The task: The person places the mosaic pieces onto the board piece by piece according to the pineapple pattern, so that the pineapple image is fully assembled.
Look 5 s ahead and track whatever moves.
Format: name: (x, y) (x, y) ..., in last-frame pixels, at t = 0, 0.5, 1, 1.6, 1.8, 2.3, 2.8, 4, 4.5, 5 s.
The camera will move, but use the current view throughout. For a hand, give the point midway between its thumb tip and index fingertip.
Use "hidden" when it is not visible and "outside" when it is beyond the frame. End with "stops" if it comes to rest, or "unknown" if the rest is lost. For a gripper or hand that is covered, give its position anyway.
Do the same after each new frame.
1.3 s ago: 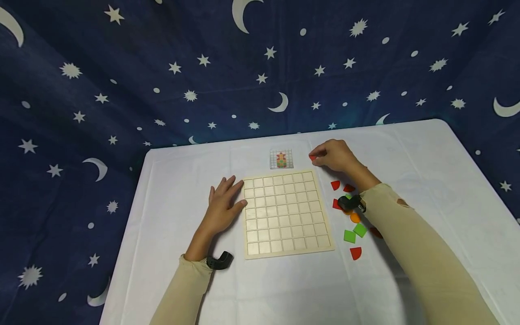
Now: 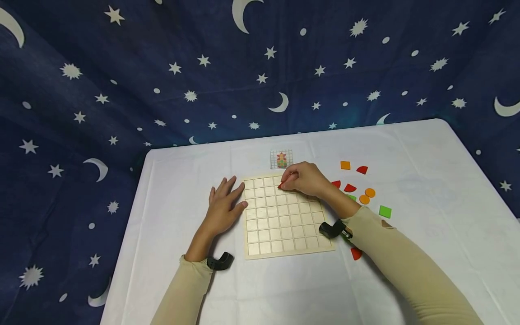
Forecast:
orange square piece: (345, 165) (345, 165) (345, 165) (345, 165) (345, 165) (345, 165) (345, 165) (326, 171) (299, 185) (284, 197)
right hand: (283, 186) (280, 191) (283, 191) (289, 189) (300, 183) (340, 163) (348, 164) (329, 169) (302, 184) (287, 195)

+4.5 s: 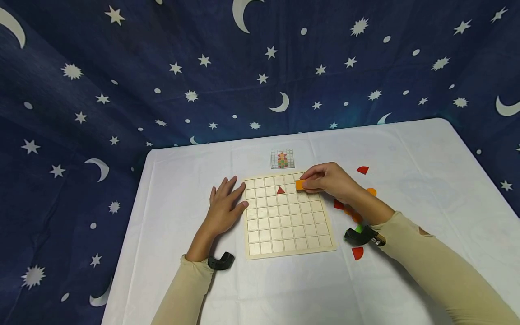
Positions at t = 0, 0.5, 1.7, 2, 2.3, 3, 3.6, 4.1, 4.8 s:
orange square piece: (300, 185) (285, 197) stops
red quarter-circle piece: (362, 170) (362, 170) (362, 170) (362, 170) (362, 170) (363, 169) (363, 169) (365, 169) (328, 177)
right hand: (303, 184) (288, 194) (288, 201) (289, 200) (306, 184) (358, 168) (369, 170) (370, 172) (330, 180)

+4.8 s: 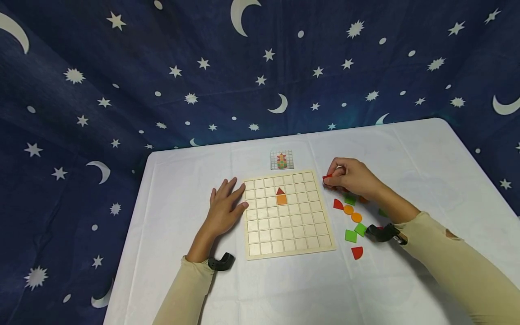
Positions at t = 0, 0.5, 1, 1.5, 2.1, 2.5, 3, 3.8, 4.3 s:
red quarter-circle piece: (327, 177) (296, 194) (290, 198) stops
red quarter-circle piece: (336, 184) (336, 184) (336, 184) (336, 184) (336, 184) (336, 184) (334, 184) (314, 183) (287, 194)
right hand: (329, 181) (300, 193) (294, 198) (294, 197) (300, 193) (324, 180) (334, 184) (313, 186) (288, 194)

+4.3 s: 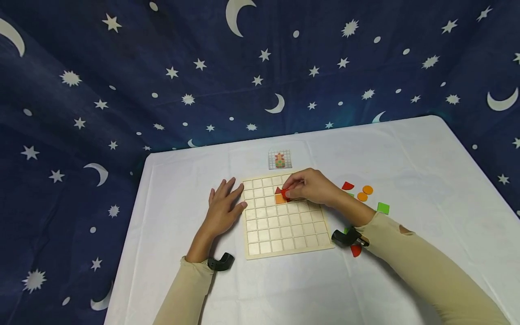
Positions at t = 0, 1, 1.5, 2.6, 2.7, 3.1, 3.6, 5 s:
red quarter-circle piece: (285, 193) (269, 200) stops
orange circle piece: (368, 190) (368, 190) (368, 190) (367, 189) (367, 189) (370, 190) (356, 185) (282, 208)
right hand: (286, 193) (269, 200) (275, 197) (369, 191) (370, 191) (371, 192) (355, 185) (284, 209)

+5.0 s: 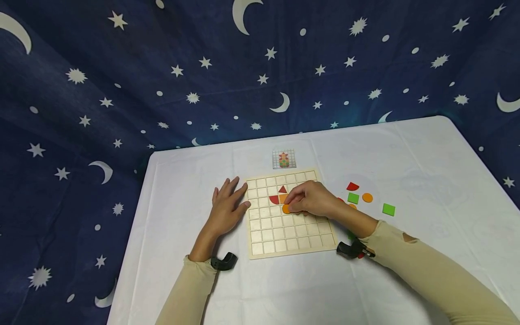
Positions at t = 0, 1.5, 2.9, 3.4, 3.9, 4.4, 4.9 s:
red quarter-circle piece: (353, 187) (353, 187) (352, 187) (351, 187) (338, 185) (316, 197) (299, 206)
right hand: (289, 209) (289, 209) (356, 185) (353, 188) (339, 187) (317, 195) (300, 204)

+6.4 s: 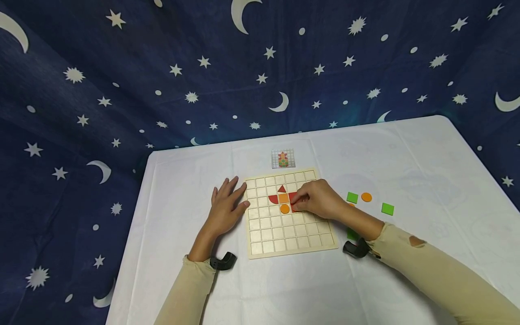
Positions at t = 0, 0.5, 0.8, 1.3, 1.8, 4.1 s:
red quarter-circle piece: (340, 203) (340, 203) (340, 203) (340, 203) (340, 203) (276, 209)
right hand: (294, 208) (286, 211) (287, 211) (300, 200) (337, 193) (277, 208)

